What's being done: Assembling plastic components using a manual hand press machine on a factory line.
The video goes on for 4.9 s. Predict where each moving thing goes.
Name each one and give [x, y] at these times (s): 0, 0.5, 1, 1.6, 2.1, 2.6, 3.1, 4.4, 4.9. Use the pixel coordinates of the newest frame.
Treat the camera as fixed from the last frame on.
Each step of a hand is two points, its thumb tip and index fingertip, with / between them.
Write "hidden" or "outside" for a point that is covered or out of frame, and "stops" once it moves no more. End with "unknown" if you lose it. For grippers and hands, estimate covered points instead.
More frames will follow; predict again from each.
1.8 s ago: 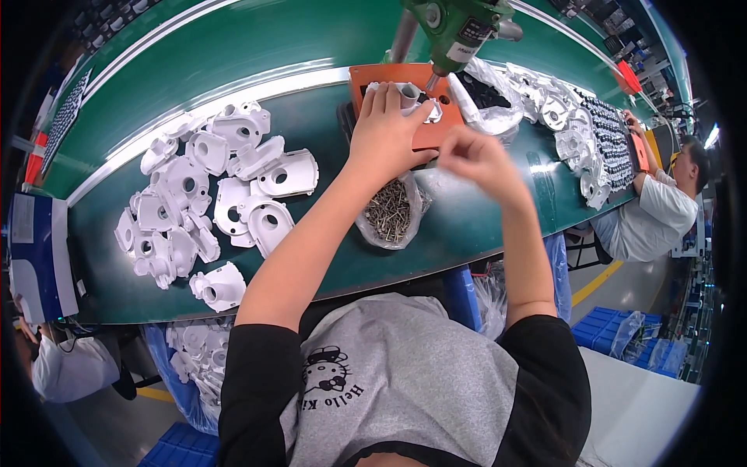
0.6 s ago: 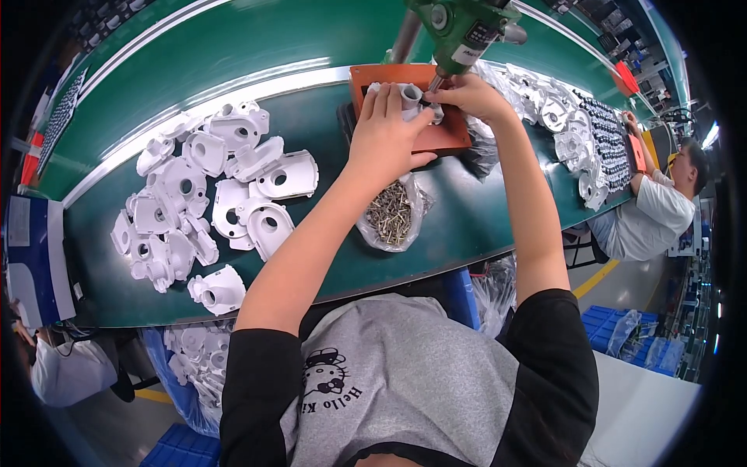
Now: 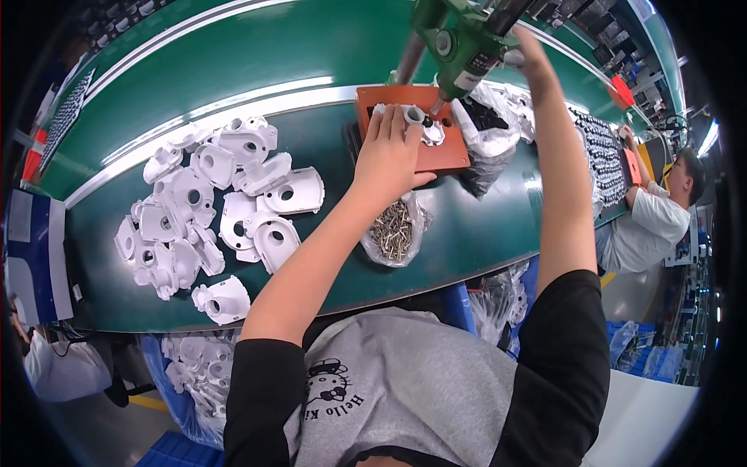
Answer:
white plastic housing assembly: [411, 123] [407, 125] [417, 124] [421, 123] [412, 123] [325, 42] [396, 20] stops
press lever with red knob: hidden [506, 35] [553, 143] outside [521, 31] stops
white plastic housing shell: [275, 239] [275, 239] [275, 239] [275, 239] [275, 239] [275, 239] [275, 239] [378, 235] [372, 252]
white plastic housing cover: hidden hidden hidden [600, 215] [600, 215] [592, 208] [592, 225] [403, 257] [395, 267]
left hand: [429, 172]/[413, 120] [424, 176]/[411, 131] [430, 176]/[417, 130] [421, 171]/[408, 128] [398, 133]/[396, 96] [332, 54]/[313, 40] [287, 194]/[273, 168] [391, 259]/[372, 218] [385, 267]/[372, 238]
right hand: [479, 44]/[473, 40] outside [582, 257]/[570, 265] [513, 2]/[519, 3] [569, 198]/[599, 210] [582, 216]/[586, 220] [584, 213]/[587, 222] [402, 247]/[405, 220] [397, 259]/[393, 225]

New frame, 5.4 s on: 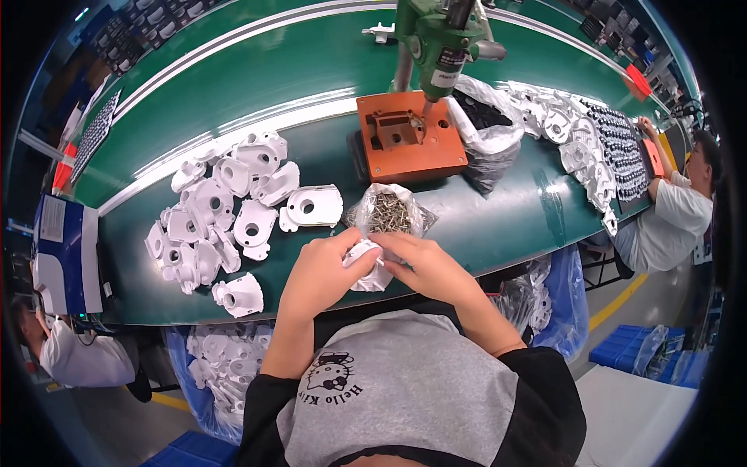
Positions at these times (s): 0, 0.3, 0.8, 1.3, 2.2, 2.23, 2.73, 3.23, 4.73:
white plastic housing shell: [364, 259] [381, 261] [399, 168] [405, 123] [404, 125] [405, 125] [408, 125] hidden [404, 125]
white plastic housing cover: [373, 271] [390, 267] [414, 163] [425, 126] [423, 132] [424, 132] [422, 133] hidden [417, 133]
left hand: [377, 253]/[360, 251] [373, 242]/[372, 234] [389, 188]/[384, 168] [400, 142]/[401, 130] [423, 175]/[408, 137] stops
right hand: [385, 266]/[371, 238] [400, 260]/[392, 240] [454, 150]/[450, 145] [481, 109]/[482, 108] [493, 120]/[492, 112] [493, 118]/[492, 111] [484, 124]/[483, 120] [479, 127]/[481, 127] [429, 129]/[426, 117]

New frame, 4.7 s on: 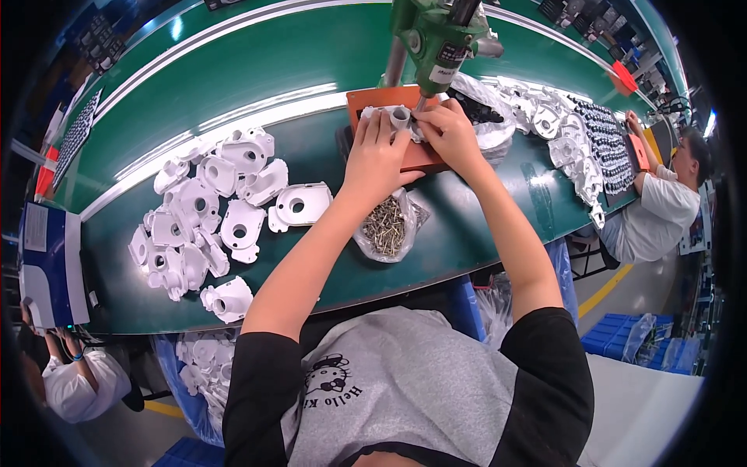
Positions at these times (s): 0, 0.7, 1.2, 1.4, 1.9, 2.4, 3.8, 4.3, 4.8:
press lever with red knob: hidden hidden hidden hidden hidden hidden hidden [531, 107] [606, 80]
white plastic housing shell: [396, 120] [392, 127] [389, 128] [390, 127] [390, 125] [388, 124] [404, 103] [406, 103] [431, 115]
white plastic housing cover: [412, 130] [413, 136] [410, 136] [410, 136] [409, 135] [408, 134] [425, 114] [425, 112] [448, 127]
right hand: [420, 125]/[417, 113] [413, 178]/[414, 167] [395, 238]/[392, 232] [397, 227]/[395, 221] [429, 118]/[430, 114] [423, 113]/[424, 109] unknown

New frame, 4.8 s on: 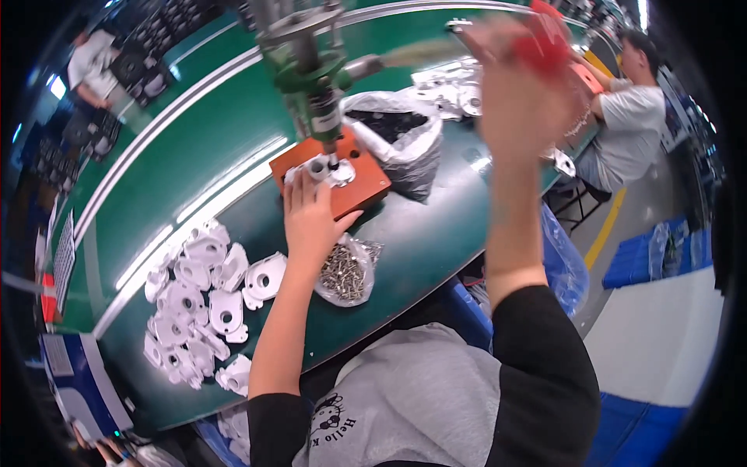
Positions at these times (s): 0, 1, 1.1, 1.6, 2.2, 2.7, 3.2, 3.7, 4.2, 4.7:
press lever with red knob: [449, 49] [346, 34] stops
white plastic housing shell: [319, 170] [325, 157] [271, 171] [171, 198] stops
white plastic housing cover: [338, 174] [335, 162] [278, 173] [171, 198] stops
white plastic housing shell: [265, 278] [265, 278] [265, 278] [265, 278] [286, 287] [311, 318] [289, 265] [309, 182] [315, 169] [321, 164]
white plastic housing cover: [563, 162] [556, 162] [544, 149] [578, 165] [371, 250] [323, 304] [313, 256] [317, 175] [331, 169] [338, 164]
left hand: [350, 211]/[321, 183] [309, 181]/[288, 160] [284, 169]/[261, 163] [273, 237]/[257, 215] [277, 271]/[269, 279] [297, 270]/[329, 271] [248, 286]/[267, 248] [302, 215]/[294, 205] [306, 194]/[304, 184] [316, 187]/[313, 181]
right hand: [558, 75]/[507, 30] [557, 156]/[567, 164] [556, 159]/[559, 157] [579, 166]/[584, 160] [391, 246]/[371, 223] [328, 295]/[302, 268] [328, 261]/[324, 249] [397, 124]/[400, 112] [403, 120]/[405, 114] [401, 114]/[402, 110]

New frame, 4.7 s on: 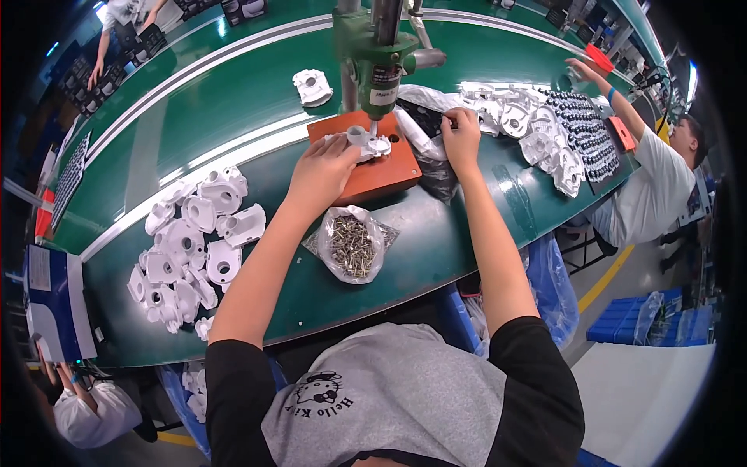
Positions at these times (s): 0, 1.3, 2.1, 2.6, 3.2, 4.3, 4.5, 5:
press lever with red knob: [418, 26] hidden hidden hidden hidden hidden hidden [478, 115]
small black plastic insert: [452, 121] [369, 143] stops
left hand: [349, 162]/[348, 155] [377, 188]/[357, 155] [377, 189]/[357, 147] [378, 190]/[359, 153] [379, 191]/[358, 156] [379, 192]/[361, 158] [381, 193]/[360, 160] [371, 192]/[352, 160]
right hand: [446, 116]/[448, 113] [371, 233]/[367, 222] [373, 216]/[375, 211] [385, 131]/[389, 132] [377, 133]/[379, 132] outside outside [571, 223]/[552, 223]

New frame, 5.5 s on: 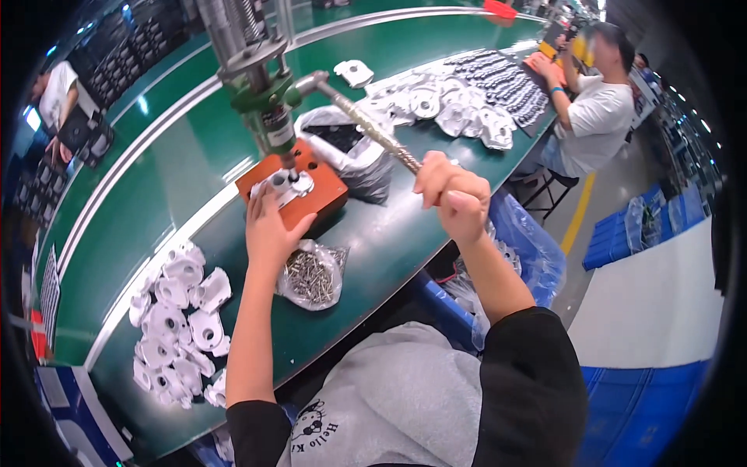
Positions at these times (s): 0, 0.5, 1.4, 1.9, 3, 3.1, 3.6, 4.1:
press lever with red knob: [376, 131] outside [299, 57] stops
white plastic housing shell: [280, 186] [300, 179] [167, 200] stops
white plastic housing cover: [299, 184] [316, 177] [167, 200] stops
white plastic housing shell: [211, 290] [211, 290] [211, 290] [218, 281] [246, 300] [240, 307] [261, 301] [267, 296]
white plastic housing cover: hidden hidden [493, 117] [498, 119] [272, 280] [267, 291] [277, 285] [279, 289]
left hand: [309, 213]/[281, 189] [278, 185]/[263, 169] [227, 269]/[211, 244] [219, 290]/[211, 274] [238, 282]/[253, 277] [243, 292]/[258, 283] [257, 292]/[259, 278] [261, 287]/[260, 274]
right hand: [452, 202]/[450, 210] outside [481, 113]/[494, 103] [497, 117]/[504, 104] [300, 308]/[279, 297] [293, 321]/[269, 319] [296, 319]/[276, 320] [294, 307]/[271, 280]

